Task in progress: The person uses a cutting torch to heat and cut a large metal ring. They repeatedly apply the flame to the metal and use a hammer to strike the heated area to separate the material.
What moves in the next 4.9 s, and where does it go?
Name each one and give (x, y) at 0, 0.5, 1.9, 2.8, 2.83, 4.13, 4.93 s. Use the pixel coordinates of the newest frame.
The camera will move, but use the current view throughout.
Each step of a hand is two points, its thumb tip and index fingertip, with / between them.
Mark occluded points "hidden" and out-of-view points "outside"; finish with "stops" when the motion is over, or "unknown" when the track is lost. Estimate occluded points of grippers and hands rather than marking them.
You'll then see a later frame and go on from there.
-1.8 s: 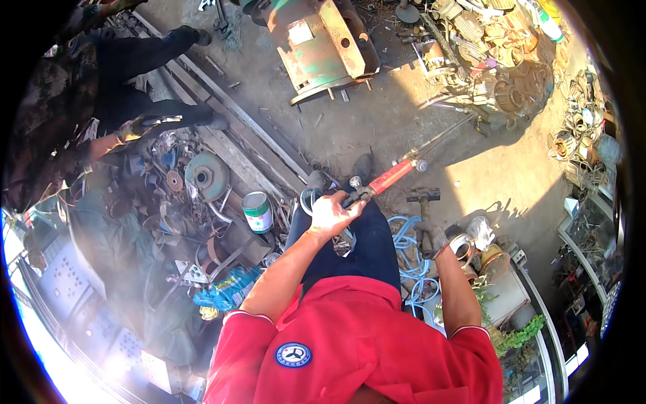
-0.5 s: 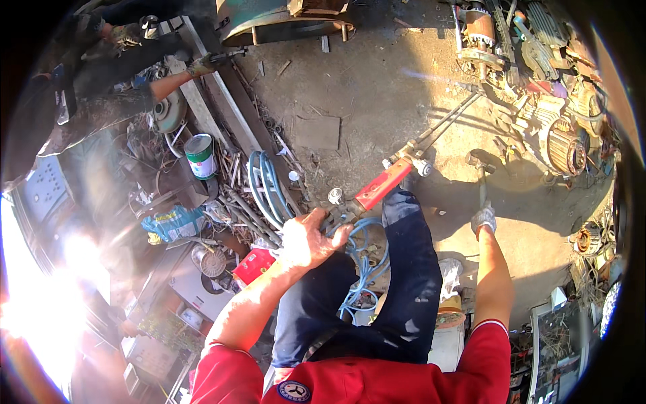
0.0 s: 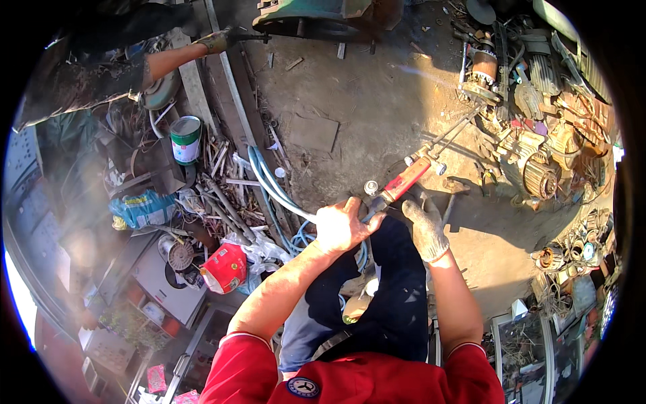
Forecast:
red-handled cutting torch: (420, 167) (457, 179) (351, 50) (372, 87) (373, 87) (331, 105) (327, 108)
blue twin gas hose: (273, 187) (285, 167) (284, 162) (292, 163) (292, 164) (333, 180) (275, 185)
left hand: (380, 216)/(354, 212) (366, 235)/(363, 212) (329, 170)/(317, 159) (339, 179)/(333, 168) (339, 179)/(334, 168) (306, 186)/(301, 183) (372, 183)/(375, 176)
right hand: (406, 202)/(404, 183) (444, 171)/(442, 177) (345, 61)/(356, 62) (368, 97)/(375, 93) (369, 98)/(376, 94) (335, 104)/(325, 114) (333, 105)/(322, 117)

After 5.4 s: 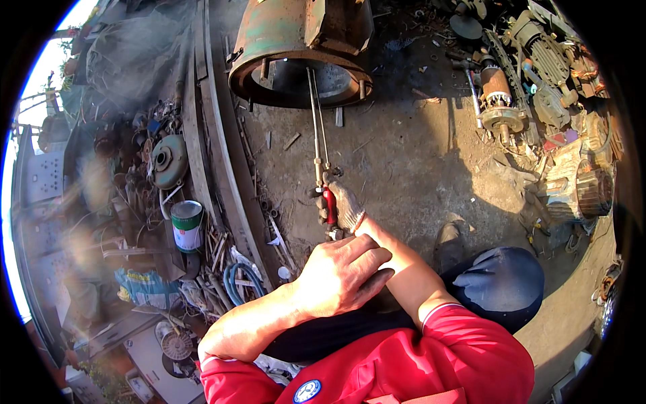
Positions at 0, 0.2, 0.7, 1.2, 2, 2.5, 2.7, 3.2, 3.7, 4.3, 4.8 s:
left hand: (382, 274)/(385, 258) (383, 275)/(387, 259) (385, 278)/(388, 260) (385, 279)/(388, 261) (385, 287)/(389, 269) (384, 291)/(388, 272) stops

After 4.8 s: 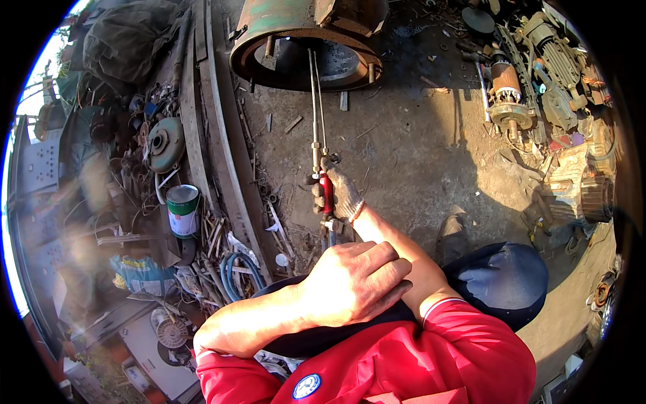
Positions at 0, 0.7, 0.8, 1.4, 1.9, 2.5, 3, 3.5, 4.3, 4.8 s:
left hand: (399, 286)/(405, 268) (401, 290)/(407, 273) (400, 293)/(407, 275) (400, 300)/(408, 282) (399, 300)/(405, 284) (400, 302)/(407, 284) (397, 312)/(404, 291) (396, 314)/(403, 295) (399, 314)/(402, 297) (397, 313)/(397, 298)

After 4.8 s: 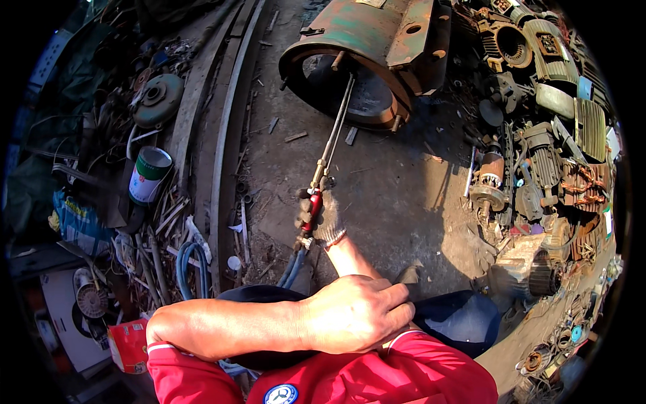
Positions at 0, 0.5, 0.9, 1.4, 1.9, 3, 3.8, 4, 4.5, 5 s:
red-handled cutting torch: (318, 184) (328, 185) (316, 184) (318, 186) (321, 186) (322, 184) (321, 184) (320, 184) (322, 182) (330, 177)
left hand: (397, 326)/(403, 312) (398, 329)/(405, 313) (395, 326)/(403, 312) (396, 327)/(402, 312) (398, 327)/(404, 312) (396, 328)/(402, 315) (397, 328)/(404, 315) (397, 329)/(404, 315) (402, 328)/(408, 313) (376, 284)/(366, 274)
right hand: (329, 182)/(301, 194) (337, 186)/(306, 194) (326, 185)/(297, 194) (328, 186)/(302, 195) (331, 186)/(303, 195) (332, 184)/(303, 194) (332, 183)/(305, 194) (331, 184)/(305, 194) (332, 183)/(301, 191) (341, 172)/(310, 182)

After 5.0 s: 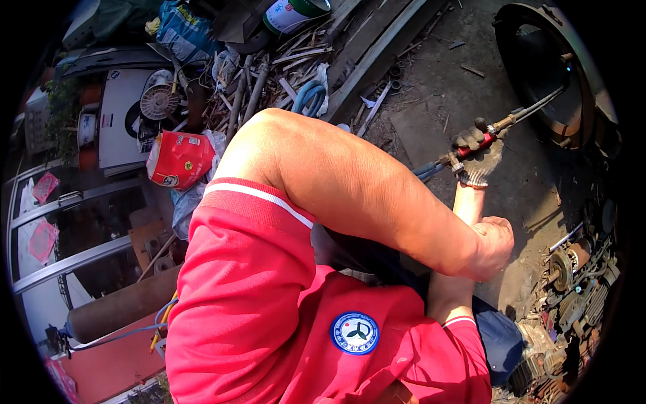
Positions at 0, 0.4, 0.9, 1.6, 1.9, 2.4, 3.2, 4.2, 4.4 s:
red-handled cutting torch: (496, 129) (487, 130) (479, 123) (484, 125) (481, 122) (478, 124) (478, 125) (484, 125) (486, 127)
left hand: (474, 254)/(474, 238) (465, 274)/(471, 264) (451, 272)/(455, 264) (450, 278)/(454, 269) (449, 278)/(453, 269) (452, 276)/(458, 269) (449, 279)/(455, 271) stops
right hand: (504, 134)/(479, 119) (497, 131)/(471, 118) (487, 130)/(460, 119) (492, 134)/(463, 120) (488, 129)/(463, 120) (486, 131)/(463, 122) (484, 132)/(467, 124) (491, 132)/(468, 123) (492, 134)/(467, 122)

